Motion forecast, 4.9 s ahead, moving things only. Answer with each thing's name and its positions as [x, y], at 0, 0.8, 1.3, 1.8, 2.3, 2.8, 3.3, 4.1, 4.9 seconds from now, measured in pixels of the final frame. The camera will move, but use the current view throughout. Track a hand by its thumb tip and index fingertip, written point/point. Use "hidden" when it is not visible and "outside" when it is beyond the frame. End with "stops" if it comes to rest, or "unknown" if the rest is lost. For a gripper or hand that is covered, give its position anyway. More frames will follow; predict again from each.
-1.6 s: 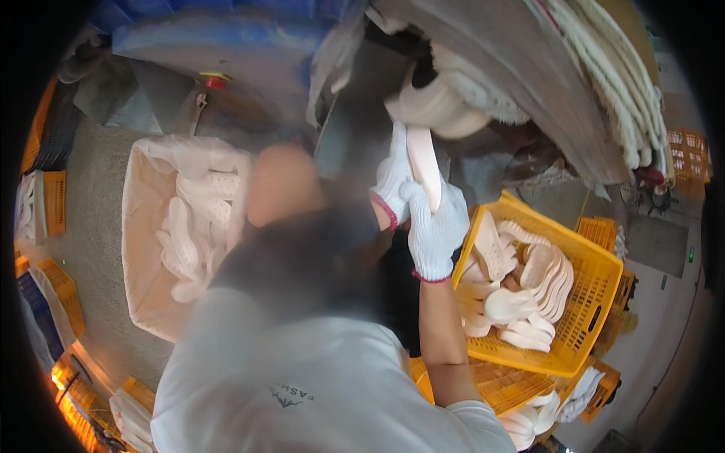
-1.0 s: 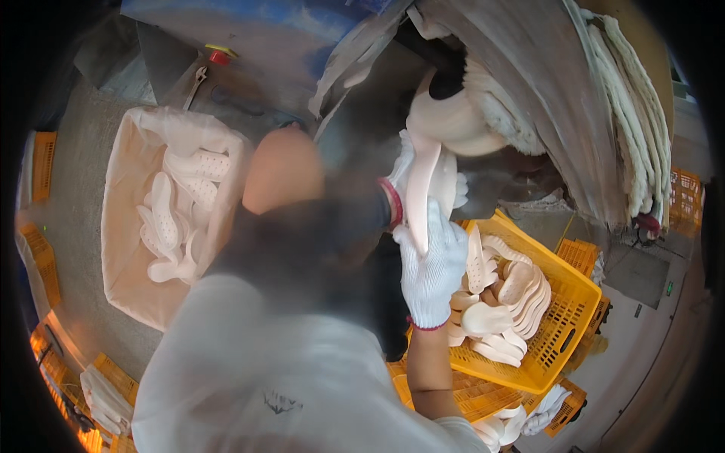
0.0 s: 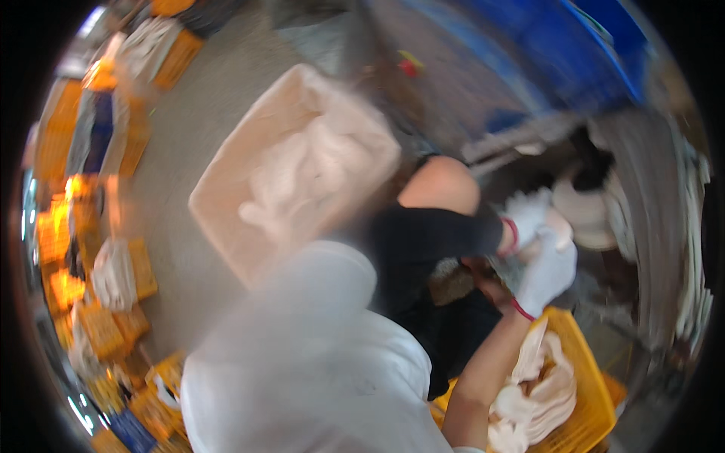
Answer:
pale pink shoe sole: [557, 230] [537, 231] [520, 255] [542, 231] [507, 296] [529, 251] [529, 269] [483, 289] [503, 276]
left hand: [552, 223]/[547, 213] [534, 187]/[547, 205] [529, 189]/[543, 231] [532, 182]/[553, 214] [520, 221]/[526, 247] [528, 168]/[545, 184] [551, 162]/[573, 191] [530, 196]/[531, 262] [534, 206]/[543, 223]
right hand: [547, 235]/[554, 234] [540, 225]/[549, 222] [493, 283]/[512, 271] [531, 235]/[539, 223] [453, 353]/[488, 340] [518, 285]/[537, 267] [506, 304]/[509, 282] [497, 354]/[520, 343] [501, 306]/[529, 288]

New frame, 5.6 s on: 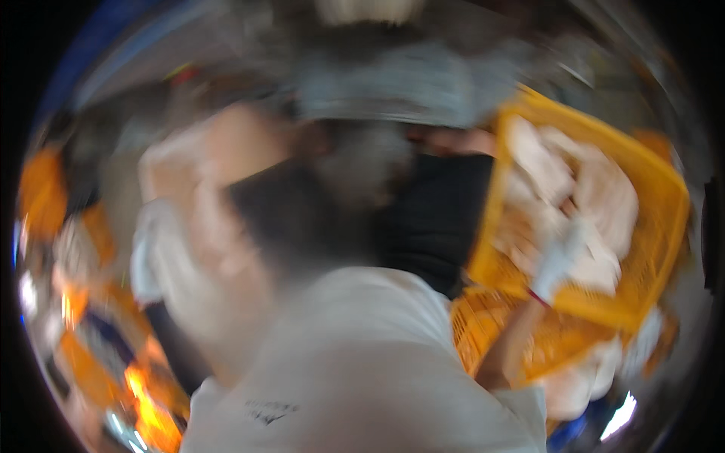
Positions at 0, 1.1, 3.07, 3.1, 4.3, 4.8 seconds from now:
pale pink shoe sole: [193, 289] hidden [214, 269] stops
pale pink shoe sole: [570, 247] [479, 72] [356, 34] [361, 35] [392, 54] [377, 62]
left hand: [168, 225]/[170, 221] [414, 57]/[413, 38] [392, 27]/[425, 33] [391, 26]/[426, 32] [420, 62]/[427, 59] [419, 62]/[421, 54]
right hand: [551, 235]/[573, 224] [463, 117]/[549, 85] [382, 56]/[395, 46] [385, 51]/[396, 46] [400, 82]/[421, 74] [377, 94]/[413, 51]

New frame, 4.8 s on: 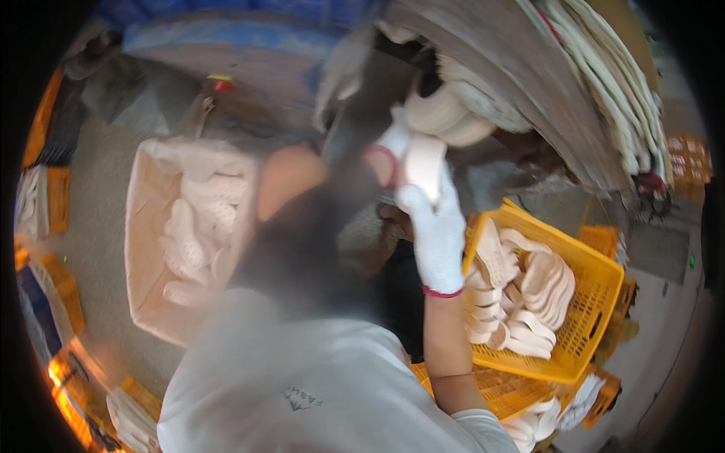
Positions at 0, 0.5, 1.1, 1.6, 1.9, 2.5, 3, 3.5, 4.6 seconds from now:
pale pink shoe sole: [424, 168] [411, 179] [402, 205] [415, 195] [407, 234] [386, 202] [203, 210] stops
pale pink shoe sole: [492, 254] [492, 254] [492, 254] [492, 254] [492, 254] [492, 254] [490, 248] [463, 266] [427, 204]
left hand: [424, 159]/[426, 151] [395, 113]/[421, 126] [395, 150]/[426, 163] [405, 138]/[431, 148] [382, 134]/[425, 161] [398, 120]/[420, 116] [149, 197]/[150, 175] [434, 257]/[432, 227] [451, 169]/[450, 158]
right hand: [413, 191]/[442, 162] [409, 144]/[414, 142] [391, 257]/[410, 224] [391, 223]/[416, 203] [423, 308]/[440, 267] [387, 258]/[426, 224] [474, 256]/[491, 245] [445, 310]/[448, 295] [456, 148]/[480, 145]

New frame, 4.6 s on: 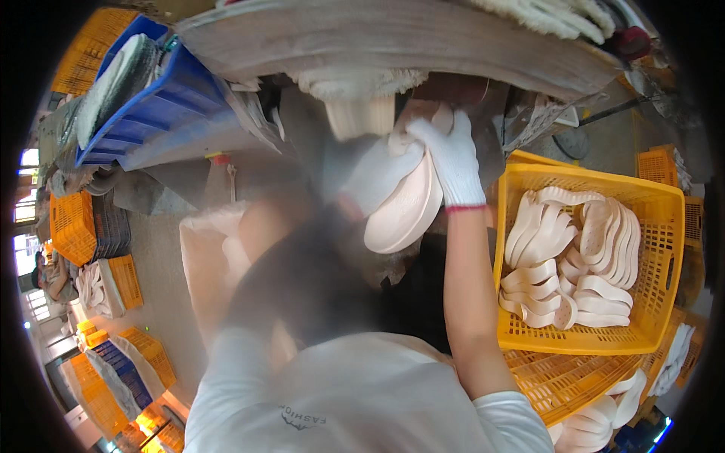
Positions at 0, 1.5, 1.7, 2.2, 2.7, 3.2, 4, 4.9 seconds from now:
pale pink shoe sole: [408, 198] [389, 143] [384, 160] [400, 196] [411, 150] [393, 169] [381, 177] [393, 217]
left hand: [421, 152]/[425, 140] [383, 127]/[412, 131] [358, 132]/[398, 134] [392, 155]/[431, 163] [423, 139]/[426, 144] [400, 124]/[418, 128] [351, 137]/[392, 137] [379, 168]/[416, 176]
right hand: [416, 129]/[455, 111] [376, 150]/[390, 142] [383, 181]/[384, 175] [402, 266]/[416, 232] [393, 185]/[408, 175] [371, 202]/[394, 167] [364, 178]/[387, 156] [397, 296]/[419, 261]

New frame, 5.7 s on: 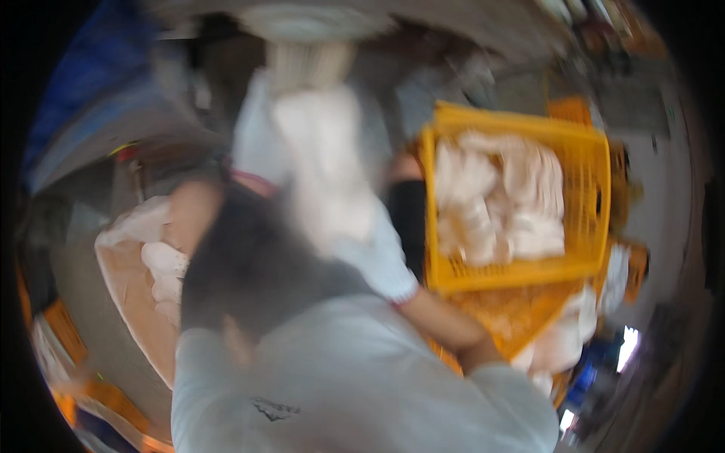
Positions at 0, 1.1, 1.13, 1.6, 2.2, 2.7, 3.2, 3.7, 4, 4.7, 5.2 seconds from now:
pale pink shoe sole: [326, 170] hidden hidden hidden hidden hidden hidden hidden [180, 328] stops
pale pink shoe sole: hidden [502, 216] [513, 227] [435, 202] [371, 84] [343, 141] [336, 94] [361, 150] [330, 117] [352, 167] [347, 147]
stack of pale pink soles: [467, 230] [466, 214] [469, 212] [466, 212] stops
left hand: [260, 93]/[293, 76] [501, 293]/[521, 248] [488, 288]/[508, 249] [354, 173]/[363, 162] [332, 89]/[331, 71] [340, 89]/[341, 84] [306, 113]/[312, 101] [290, 158]/[313, 172] [341, 88]/[356, 94] [302, 128]/[359, 133] [357, 113]/[356, 105]
right hand: [331, 244]/[356, 187] [530, 259]/[529, 267] [541, 266]/[540, 271] [499, 218]/[519, 185] [380, 107]/[419, 75] [348, 96]/[385, 72] [393, 76]/[390, 63] [413, 141]/[415, 93] [311, 137]/[321, 106] [366, 268]/[375, 229] [353, 222]/[365, 199]

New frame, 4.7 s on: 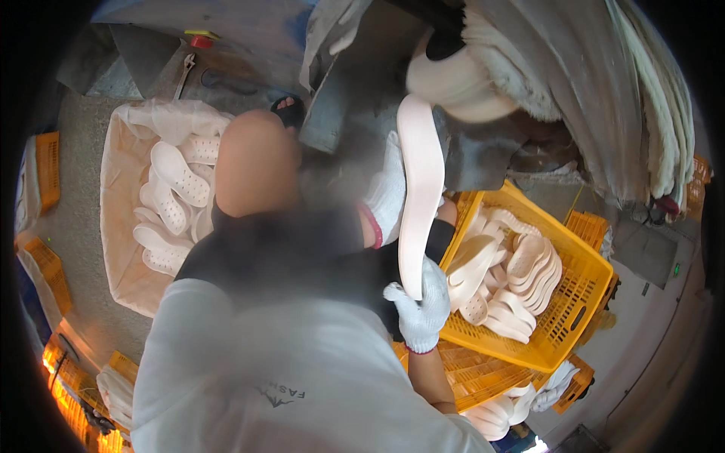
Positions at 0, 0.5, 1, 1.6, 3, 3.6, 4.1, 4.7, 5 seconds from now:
pale pink shoe sole: [420, 195] [427, 176] [408, 166] [410, 140] [416, 184] [416, 199] [416, 117] [208, 200] [158, 211]
left hand: [396, 132]/[437, 167] [452, 152]/[449, 141] [412, 92]/[414, 87] [389, 82]/[409, 96] [392, 109]/[424, 130] [385, 78]/[427, 110] [385, 64]/[411, 81] [242, 107]/[256, 104] [184, 153]/[185, 140]
right hand: [384, 288]/[410, 258] [399, 244]/[417, 229] [404, 139]/[429, 119] [409, 105]/[422, 103] [382, 234]/[407, 211] [403, 286]/[414, 237] [434, 125]/[431, 115] [376, 280]/[408, 238] [460, 275]/[476, 270]

